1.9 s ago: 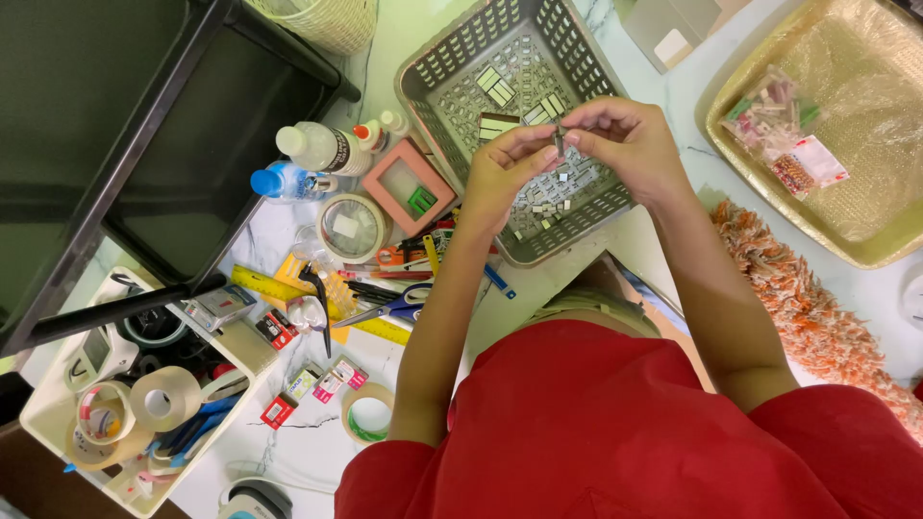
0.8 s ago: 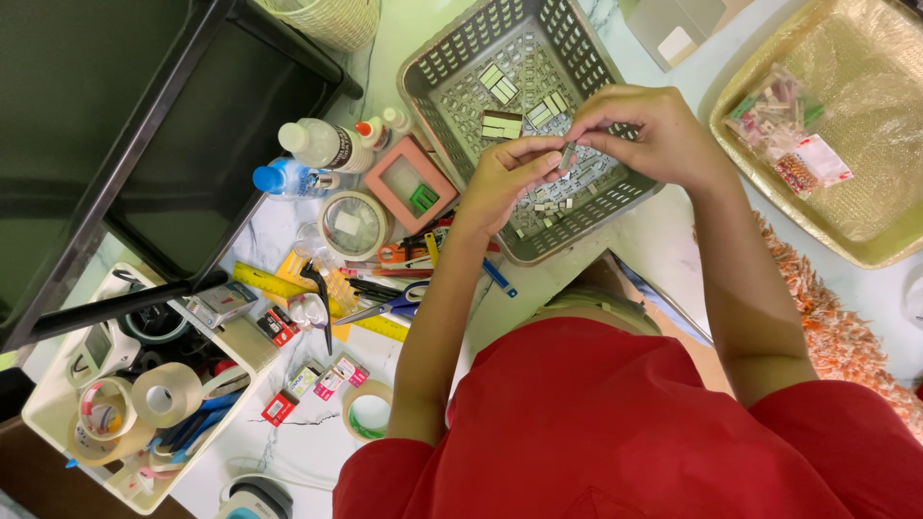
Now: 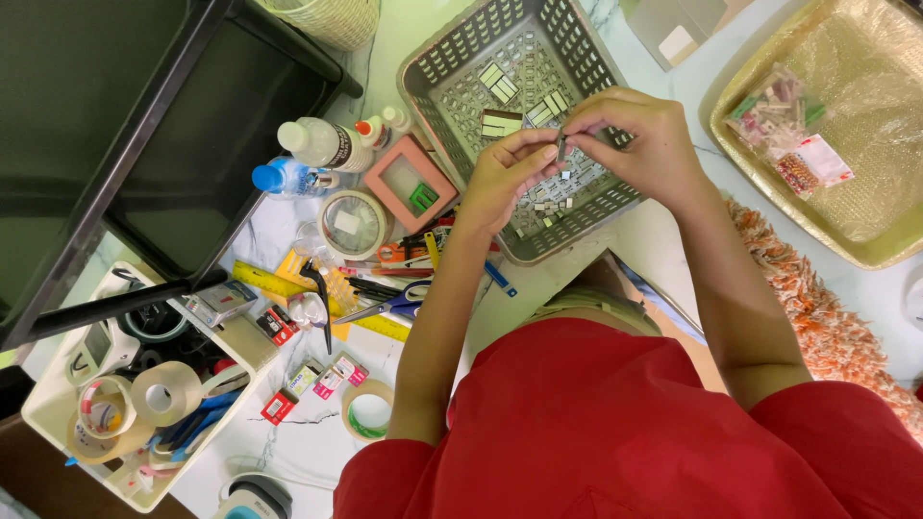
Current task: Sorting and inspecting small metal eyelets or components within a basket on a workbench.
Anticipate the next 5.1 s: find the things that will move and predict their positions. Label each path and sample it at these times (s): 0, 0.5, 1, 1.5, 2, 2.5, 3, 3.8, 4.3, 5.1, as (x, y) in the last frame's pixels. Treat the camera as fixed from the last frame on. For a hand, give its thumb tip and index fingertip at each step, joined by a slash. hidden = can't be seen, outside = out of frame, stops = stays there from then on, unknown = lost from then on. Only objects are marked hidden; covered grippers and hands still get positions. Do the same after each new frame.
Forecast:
right hand: (573, 142)/(569, 126) (573, 140)/(572, 126) (574, 140)/(569, 126) (561, 164)/(564, 135) (572, 151)/(566, 135) (578, 165)/(576, 141) (608, 160)/(596, 157) (572, 170)/(569, 143) (565, 158)/(566, 142) (561, 158)/(558, 134)

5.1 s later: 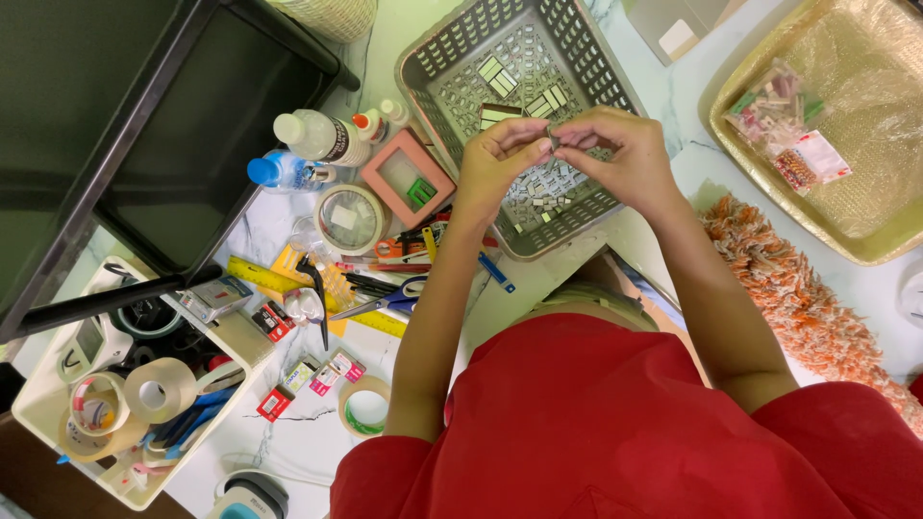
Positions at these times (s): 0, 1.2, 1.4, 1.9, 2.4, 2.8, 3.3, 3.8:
small silver metal pieces: (552, 140) (544, 101) (538, 105) (539, 106) (540, 105) hidden hidden hidden
left hand: (543, 144)/(546, 124) (538, 109)/(534, 84) (539, 126)/(535, 94) (531, 129)/(535, 100) (531, 127)/(535, 100) (496, 101)/(497, 79) (475, 121)/(492, 104) (479, 117)/(493, 106)
right hand: (561, 155)/(558, 131) (573, 113)/(556, 90) (565, 114)/(551, 94) (559, 98)/(549, 90) (575, 97)/(559, 91) (574, 108)/(555, 95) (550, 107)/(529, 92) (522, 132)/(507, 119)

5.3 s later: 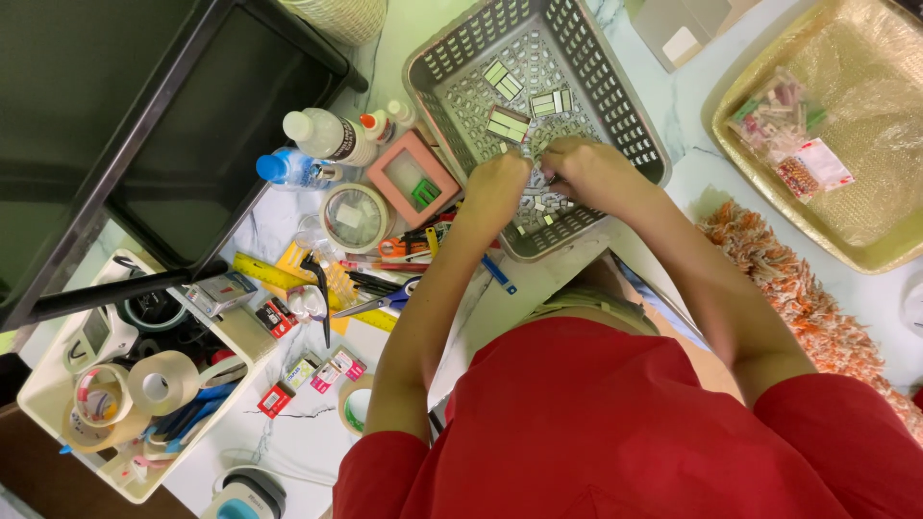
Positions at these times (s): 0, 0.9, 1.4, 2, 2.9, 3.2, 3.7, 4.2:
small silver metal pieces: hidden (574, 159) (570, 150) (570, 142) (571, 142) (571, 137) (566, 109) (551, 105)
left hand: (510, 181)/(520, 175) (570, 167)/(570, 154) (559, 148)/(563, 137) (561, 146)/(565, 136) (562, 144)/(565, 131) (566, 139)/(561, 127) (544, 118)/(540, 104) (541, 123)/(545, 91)
right hand: (556, 192)/(555, 175) (582, 167)/(582, 152) (575, 160)/(573, 140) (583, 148)/(574, 120) (577, 146)/(578, 131) (576, 148)/(576, 131) (577, 118)/(577, 104) (574, 111)/(575, 102)

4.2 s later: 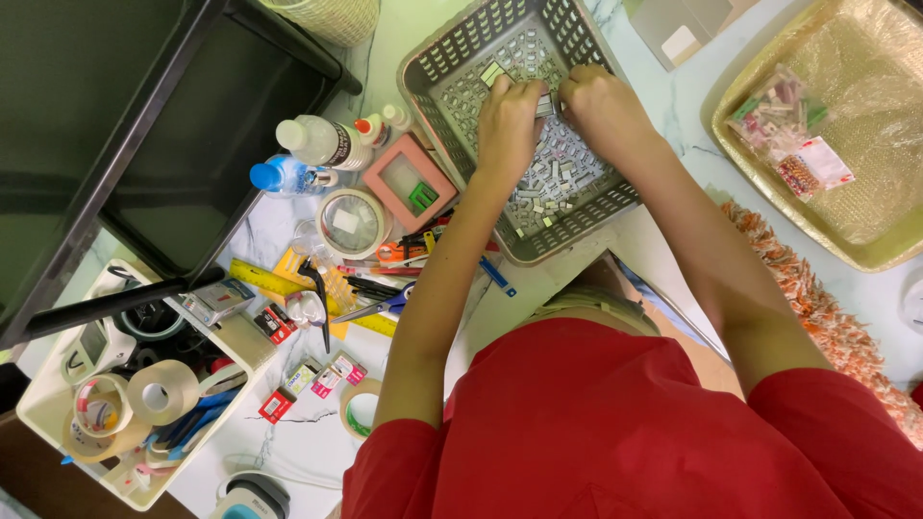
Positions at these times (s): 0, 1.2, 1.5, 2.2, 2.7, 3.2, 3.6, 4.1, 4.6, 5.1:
small silver metal pieces: hidden hidden hidden (575, 142) (568, 138) (519, 99) (506, 79) (505, 77) (508, 79) (512, 87)
left hand: (539, 122)/(542, 91) (559, 171)/(567, 155) (551, 160)/(567, 147) (573, 161)/(570, 137) (562, 144)/(561, 129) (516, 101)/(506, 86) (503, 86)/(496, 70) (497, 85)/(494, 70) (496, 85)/(496, 73) (504, 93)/(504, 81)
right hand: (572, 110)/(572, 101) (598, 182)/(596, 174) (600, 181)/(598, 177) (586, 151)/(585, 137) (575, 147)/(576, 134) (525, 113)/(521, 88) (507, 93)/(498, 68) (513, 92)/(507, 62) (519, 94)/(513, 62) (518, 103)/(511, 72)

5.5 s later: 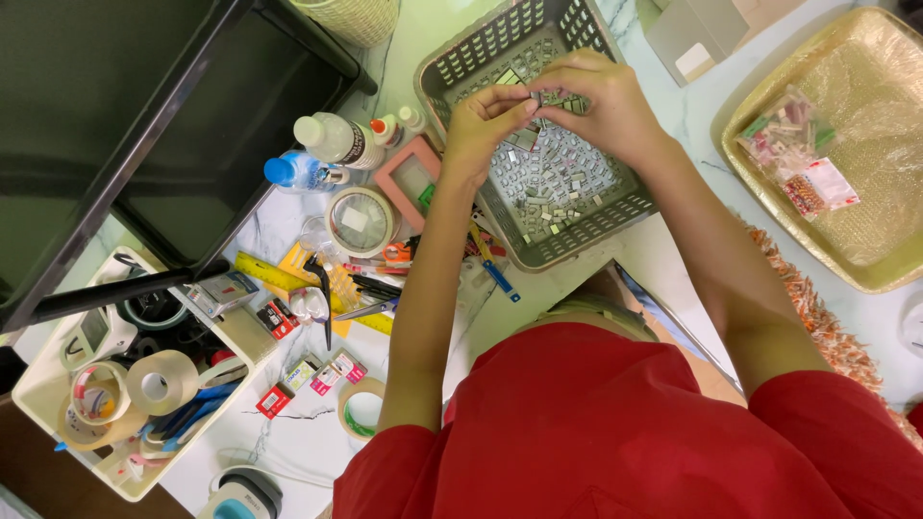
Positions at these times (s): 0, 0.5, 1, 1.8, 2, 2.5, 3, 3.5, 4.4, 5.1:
small silver metal pieces: (535, 98) (521, 92) (511, 75) hidden hidden hidden hidden hidden hidden hidden
left hand: (528, 106)/(527, 94) (523, 101)/(504, 85) (510, 113)/(491, 64) (518, 109)/(494, 70) (517, 109)/(493, 69) (517, 110)/(491, 70) (516, 110)/(492, 68) (518, 108)/(495, 66) (512, 110)/(497, 79) (511, 111)/(492, 68)
right hand: (540, 112)/(535, 84) (533, 99)/(531, 87) (524, 74)/(514, 66) (522, 79)/(509, 77) (520, 80)/(509, 76) (520, 81)/(510, 74) (519, 86)/(514, 78) stops

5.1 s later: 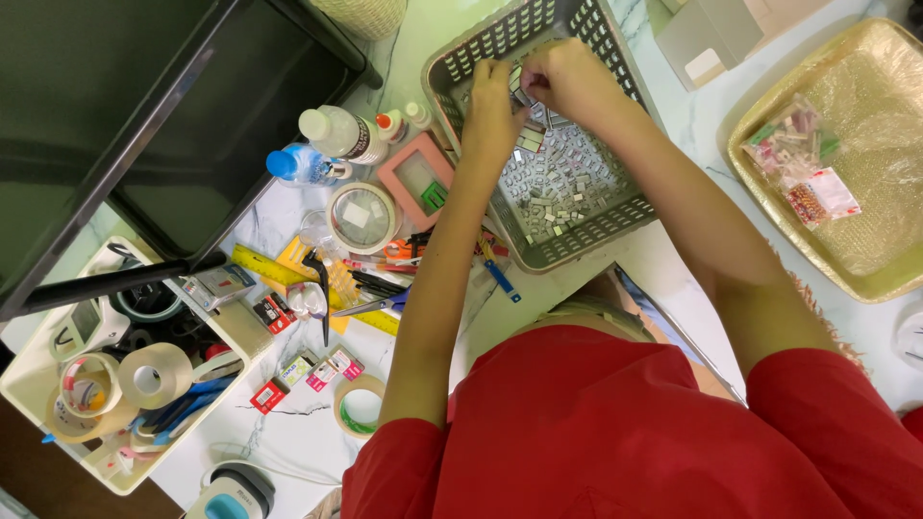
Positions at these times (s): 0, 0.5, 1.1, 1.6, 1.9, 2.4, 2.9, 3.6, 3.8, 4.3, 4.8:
small silver metal pieces: hidden hidden hidden hidden (527, 166) (539, 175) (543, 179) (540, 179) (543, 184) (516, 164) (518, 170)
left hand: (528, 113)/(513, 69) (526, 179)/(533, 178) (529, 183)/(532, 180) (530, 162)/(529, 147) (512, 166)/(519, 148) (528, 180)/(529, 167) (529, 181)/(529, 169) (530, 184)/(536, 169) (532, 186)/(536, 172) (514, 180)/(513, 164) (518, 179)/(517, 163)
right hand: (534, 91)/(530, 86) (564, 190)/(559, 181) (558, 207)/(555, 198) (528, 213)/(516, 201) (539, 198)/(537, 187) (550, 187)/(550, 175) (556, 187)/(554, 174) (553, 186)/(553, 172) (550, 194)/(547, 175) (570, 202)/(565, 193) (557, 166)/(556, 160)

